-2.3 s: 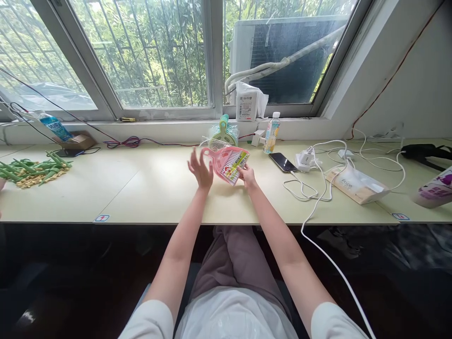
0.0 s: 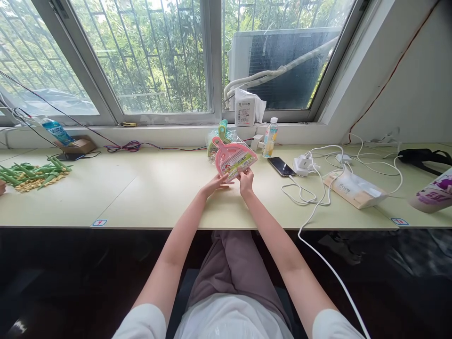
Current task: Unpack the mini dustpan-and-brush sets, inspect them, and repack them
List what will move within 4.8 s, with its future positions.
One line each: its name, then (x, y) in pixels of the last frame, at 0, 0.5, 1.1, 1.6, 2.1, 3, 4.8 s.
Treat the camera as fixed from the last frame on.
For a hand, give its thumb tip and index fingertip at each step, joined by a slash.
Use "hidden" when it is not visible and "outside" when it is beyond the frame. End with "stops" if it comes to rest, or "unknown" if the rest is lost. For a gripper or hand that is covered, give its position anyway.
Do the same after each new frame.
pink dustpan-and-brush set in clear wrapper: (234, 159) (232, 163) (216, 167) (224, 170) (226, 168) (224, 162) hidden
left hand: (229, 174)/(234, 172) (226, 173)/(226, 168) (207, 171)/(209, 168) (215, 175)/(218, 176) (218, 176)/(219, 175) (212, 168)/(212, 164) unknown

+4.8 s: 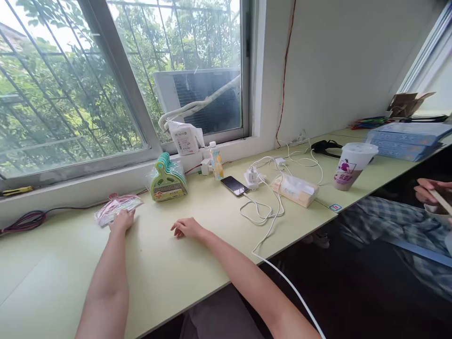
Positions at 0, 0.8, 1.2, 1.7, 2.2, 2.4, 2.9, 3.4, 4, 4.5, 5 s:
light green mini dustpan: (167, 185) (165, 185) (172, 199) (169, 208) (179, 203) (181, 202) (175, 214) (175, 221) (199, 196) (182, 208) (181, 218)
light green mini brush with gray bristles: (167, 186) (165, 186) (172, 199) (169, 206) (178, 203) (180, 203) (175, 214) (175, 221) (198, 195) (179, 209) (178, 217)
yellow-green printed label card: (169, 193) (166, 195) (173, 210) (173, 216) (184, 211) (186, 209) (183, 217) (185, 220) (206, 199) (187, 212) (249, 203)
clear plastic bag: (165, 180) (161, 181) (167, 197) (155, 215) (166, 208) (167, 208) (157, 224) (149, 237) (92, 251) (60, 271) (60, 271)
right hand: (173, 223)/(170, 231) (175, 226)/(170, 230) (182, 215)/(176, 210) (187, 208)/(189, 203) (191, 205)/(196, 197) (195, 203)/(204, 190) (189, 208)/(192, 199) (187, 212)/(187, 205) (207, 195)/(212, 192) (193, 205)/(194, 205) (218, 189)/(213, 201)

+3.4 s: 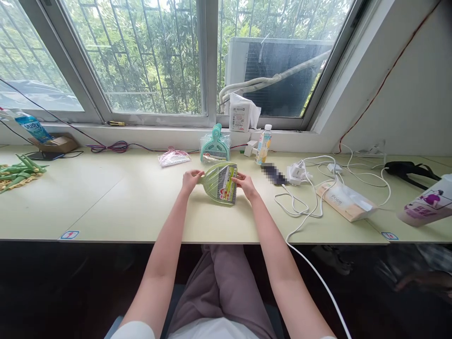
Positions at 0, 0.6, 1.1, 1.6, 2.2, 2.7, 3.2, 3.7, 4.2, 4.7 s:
light green mini dustpan: (220, 182) (241, 170) (225, 174) (223, 182) (230, 187) (201, 169) (215, 187) (218, 187) (227, 192) (235, 187)
light green mini brush with gray bristles: (221, 182) (241, 169) (225, 174) (222, 180) (228, 185) (241, 180) (258, 187) (259, 190) (254, 189) (231, 187)
yellow-green printed label card: (229, 184) (247, 175) (230, 179) (290, 191) stops
clear plastic bag: (215, 181) (171, 177) (167, 178) stops
left hand: (205, 172)/(204, 174) (167, 176)/(152, 176) (215, 174)/(215, 172) (209, 173)/(213, 174) (217, 174)/(220, 181) (187, 172)/(193, 176) (193, 171)/(196, 179) (204, 178)/(201, 184) (217, 187)/(213, 192) (212, 186)/(218, 175)
right hand: (231, 179)/(230, 173) (250, 172)/(254, 171) (235, 176)/(236, 176) (262, 169)/(254, 179) (230, 174)/(230, 177) (249, 172)/(243, 173) (247, 180)/(246, 177) (250, 186)/(247, 183) (244, 185)/(243, 179) (228, 186)/(227, 181)

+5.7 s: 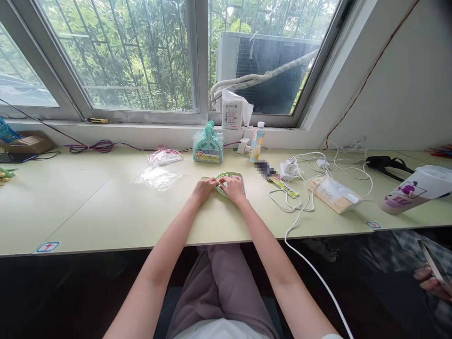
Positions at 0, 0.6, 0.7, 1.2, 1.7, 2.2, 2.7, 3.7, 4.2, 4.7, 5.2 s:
light green mini dustpan: (230, 185) (234, 173) (229, 180) (201, 161) (206, 174) (211, 171) (212, 172) (215, 172) (216, 170) (216, 174) (218, 173)
light green mini brush with gray bristles: (228, 185) (232, 173) (228, 181) (199, 160) (205, 174) (210, 171) (211, 171) (215, 171) (215, 169) (216, 173) (217, 172)
yellow-green printed label card: (285, 187) (285, 187) (285, 187) (280, 183) (287, 171) (217, 174) (216, 180) (219, 179) stops
left hand: (211, 186)/(217, 186) (228, 182)/(228, 174) (225, 182)/(226, 178) (194, 172)/(197, 167) (201, 177)/(199, 172) (203, 172)/(206, 170) (209, 182)/(209, 172) (211, 181)/(209, 169) (211, 181)/(210, 168) (212, 181)/(211, 170) (204, 171)/(208, 170)
right hand: (221, 185)/(219, 182) (229, 173)/(228, 171) (231, 172)/(229, 170) (287, 193)/(287, 188) (284, 173)/(281, 170) (230, 178)/(222, 176) (221, 183)/(218, 175) (220, 180)/(225, 174) (222, 175)/(226, 173) (220, 180)/(224, 176) (222, 181)/(222, 179)

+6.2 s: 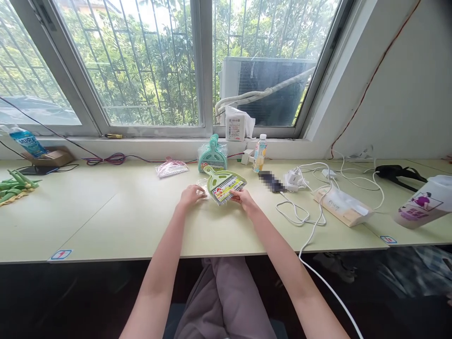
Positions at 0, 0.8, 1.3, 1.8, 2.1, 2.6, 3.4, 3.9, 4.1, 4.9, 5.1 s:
light green mini dustpan: (225, 185) (225, 186) (220, 194) (221, 193) (218, 196) (217, 192) (228, 185) (226, 186) (229, 183) (225, 182) (225, 181)
light green mini brush with gray bristles: (224, 184) (223, 185) (219, 193) (220, 192) (216, 195) (216, 191) (226, 183) (225, 185) (228, 182) (225, 181) (225, 180)
yellow-green printed label card: (228, 188) (228, 190) (224, 197) (225, 196) (221, 199) (222, 195) (232, 189) stops
clear plastic bag: (202, 191) (198, 186) (194, 180) (195, 175) (197, 174) (197, 164) (206, 161) (213, 168) (221, 171) stops
left hand: (205, 196)/(205, 193) (196, 194)/(194, 190) (185, 188)/(187, 188) (189, 181)/(191, 180) (190, 180)/(192, 180) (197, 180)/(199, 180) (195, 184)/(185, 176) (210, 186)/(212, 180) (217, 189)/(222, 187) (216, 188)/(218, 184) (215, 188)/(217, 183)
right hand: (230, 191)/(231, 189) (230, 192)/(232, 190) (226, 197)/(227, 195) (226, 196)/(227, 194) (224, 198)/(224, 195) (225, 196)/(225, 193) (232, 191)/(232, 187) (229, 193)/(230, 190) (232, 190)/(233, 188) (230, 189)/(235, 179) (230, 189)/(234, 183)

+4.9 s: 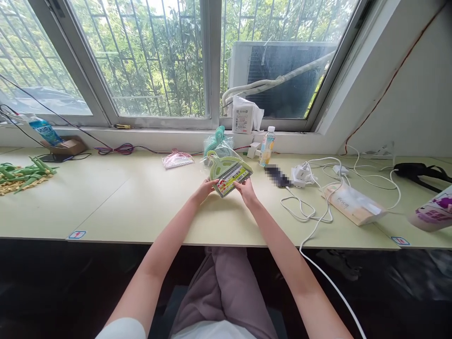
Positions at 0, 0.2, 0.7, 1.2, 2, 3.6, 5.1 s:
clear plastic bag: (224, 161) (224, 161) (233, 166) (234, 168) (236, 168) (222, 174) (230, 170)
left hand: (219, 181)/(222, 176) (219, 180)/(221, 176) (230, 185)/(235, 184) (232, 187)/(233, 181) (232, 187)/(234, 180) (216, 182)/(218, 178) (217, 178)/(217, 179)

